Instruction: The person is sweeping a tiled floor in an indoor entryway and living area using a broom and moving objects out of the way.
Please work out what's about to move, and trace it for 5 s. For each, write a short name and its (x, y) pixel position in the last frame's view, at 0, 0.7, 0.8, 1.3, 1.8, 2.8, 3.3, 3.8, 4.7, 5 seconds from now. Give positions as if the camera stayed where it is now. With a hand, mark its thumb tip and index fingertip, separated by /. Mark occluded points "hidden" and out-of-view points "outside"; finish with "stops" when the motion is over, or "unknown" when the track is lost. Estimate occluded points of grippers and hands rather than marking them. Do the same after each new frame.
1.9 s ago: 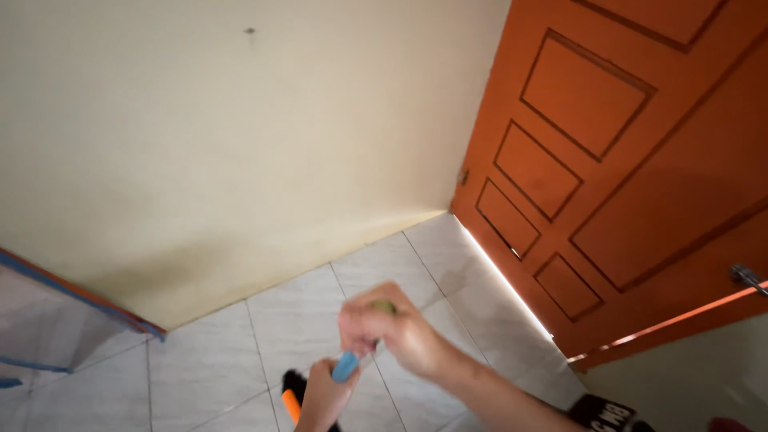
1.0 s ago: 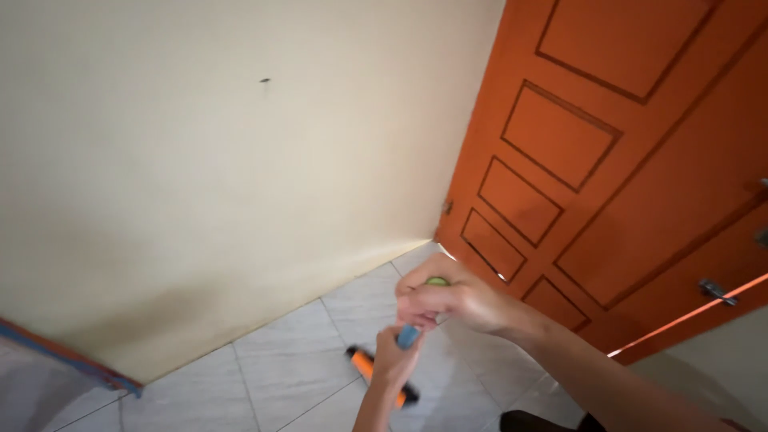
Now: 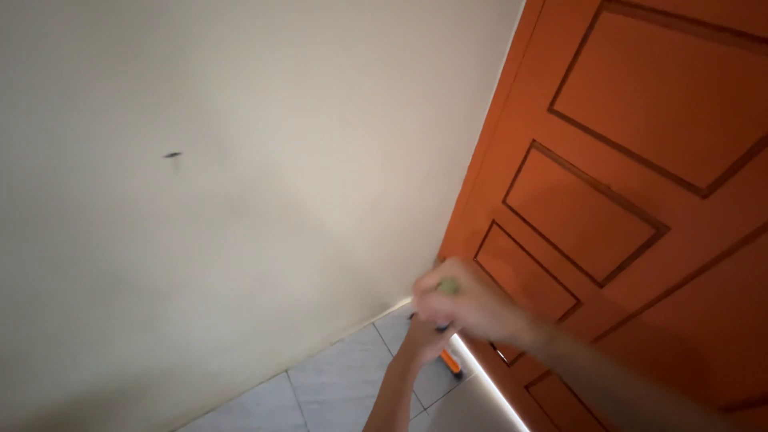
broom with blue handle and orange head: (438, 334) outside outside (422, 278) (332, 295) outside outside outside outside outside
left hand: (463, 319)/(457, 316) (268, 431)/outside outside (457, 272)/(444, 266) (364, 288)/(351, 310) outside outside outside outside outside
right hand: (422, 303)/(439, 321) (265, 338)/(286, 355) (299, 332)/(315, 348) (418, 211)/(433, 226) (341, 196)/(364, 212) outside outside outside outside unknown

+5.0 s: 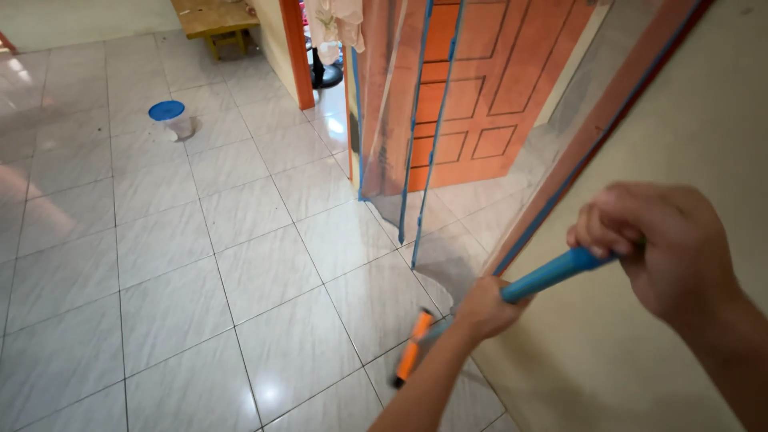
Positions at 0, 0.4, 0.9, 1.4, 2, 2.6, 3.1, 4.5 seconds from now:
broom with blue handle and orange head: (494, 300) (406, 266) (303, 203) (396, 157) (320, 160) (243, 90) (220, 186) (115, 229)
left hand: (529, 300)/(510, 308) (436, 275)/(427, 282) (332, 227)/(329, 225) (425, 177)/(420, 189) (343, 173)/(343, 174) (265, 115)/(256, 138) (237, 199)/(244, 210) (155, 231)/(148, 238)
right hand: (607, 198)/(625, 245) (453, 200)/(458, 216) (348, 179)/(348, 190) (395, 60)/(405, 72) (369, 117)/(366, 127) outside (178, 119)/(206, 111) (107, 208)/(114, 196)

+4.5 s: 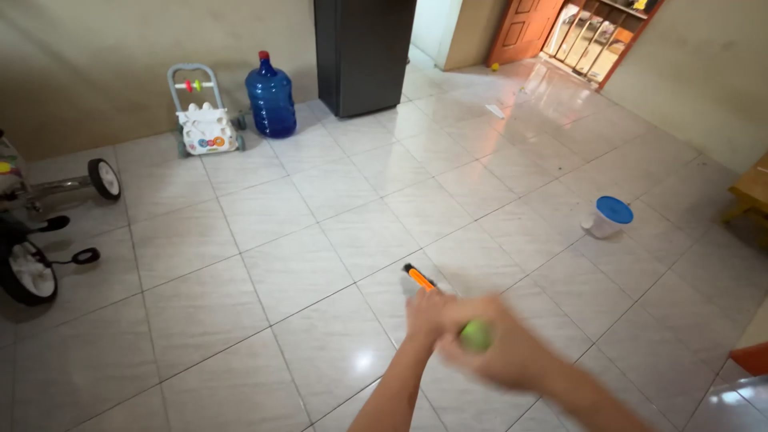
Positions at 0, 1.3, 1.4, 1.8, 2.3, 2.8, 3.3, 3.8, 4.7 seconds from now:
broom with blue handle and orange head: (442, 307) (344, 163) (346, 133) (289, 216) (366, 128) (264, 107) (349, 110) (360, 49) (394, 12)
left hand: (460, 318)/(452, 311) (378, 168)/(369, 169) (363, 148)/(350, 155) (308, 244)/(301, 245) (394, 171)/(391, 153) (300, 134)/(291, 142) (373, 146)/(371, 140) (369, 87)/(357, 93) (390, 58)/(379, 54)
right hand: (445, 340)/(464, 341) (328, 125)/(347, 127) (320, 67)/(339, 73) (333, 145)/(348, 150) (334, 90)/(345, 91) (304, 38)/(307, 42) (334, 55)/(345, 54) outside outside

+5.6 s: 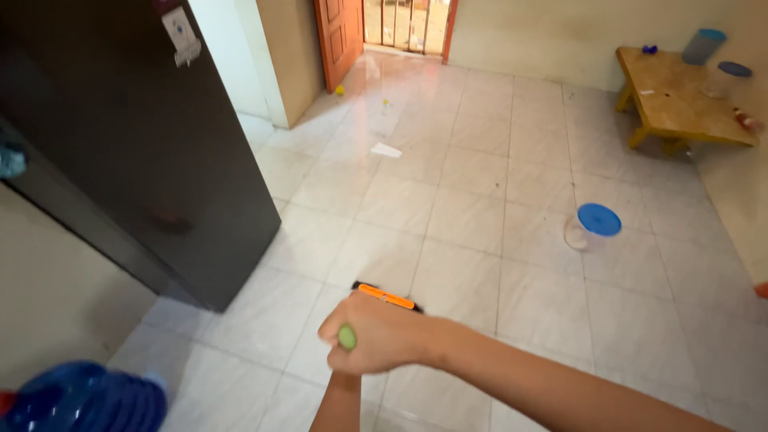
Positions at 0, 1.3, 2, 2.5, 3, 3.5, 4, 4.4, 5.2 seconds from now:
broom with blue handle and orange head: (366, 318) (311, 175) (284, 167) (300, 100) (285, 121) (286, 57) (321, 66) (367, 92) (403, 232)
left hand: (369, 317)/(380, 304) (345, 194)/(330, 178) (310, 190)/(315, 196) (321, 118)/(314, 126) (301, 162)/(300, 167) (316, 82)/(316, 82) (344, 93)/(339, 99) (391, 128)/(389, 123) (416, 288)/(411, 286)
right hand: (342, 355)/(365, 339) (271, 158)/(283, 154) (272, 98)/(288, 95) (270, 65)/(282, 67) (273, 45)/(285, 46) (266, 18)/(278, 12) (304, 10)/(312, 14) (363, 59)/(361, 65) (410, 191)/(397, 201)

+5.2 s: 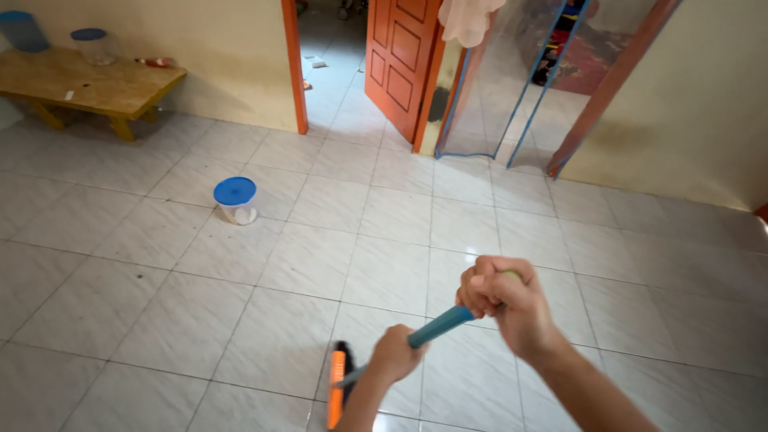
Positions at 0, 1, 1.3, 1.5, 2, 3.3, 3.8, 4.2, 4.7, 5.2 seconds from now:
broom with blue handle and orange head: (406, 346) (400, 287) (324, 282) (330, 274) (521, 167) (423, 102) (348, 156) (382, 167) (522, 200) (372, 240)
left hand: (427, 345)/(416, 355) (435, 299)/(421, 308) (352, 298)/(334, 307) (346, 293)/(330, 300) (535, 187)/(511, 203) (447, 128)/(431, 141) (361, 187)/(350, 195) (396, 195)/(389, 200) (533, 222)/(518, 235) (379, 266)/(368, 272)
right hand: (473, 291)/(491, 307) (395, 222)/(418, 235) (353, 220)/(369, 234) (374, 212)/(382, 229) (581, 78)/(591, 91) (453, 29)/(458, 38) (372, 99)/(376, 108) (450, 115)/(459, 124) (543, 138)/(564, 144) (435, 195)/(441, 207)

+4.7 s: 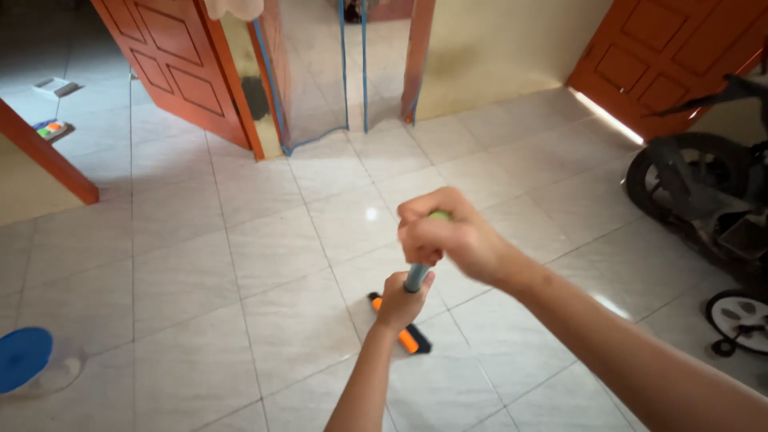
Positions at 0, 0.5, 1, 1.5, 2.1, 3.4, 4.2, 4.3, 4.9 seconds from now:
broom with blue handle and orange head: (410, 288) outside (318, 356) outside outside outside (197, 315) (158, 334) (229, 146)
left hand: (431, 274)/(421, 295) (266, 422)/outside (371, 303)/(357, 335) outside (435, 417)/(424, 421) outside (251, 309)/(245, 320) (221, 329)/(214, 340) (285, 152)/(280, 170)
right hand: (406, 235)/(444, 237) (282, 362)/(301, 379) (324, 224)/(371, 254) outside (616, 393)/outside outside (209, 233)/(230, 238) (203, 258)/(220, 262) (191, 71)/(201, 65)

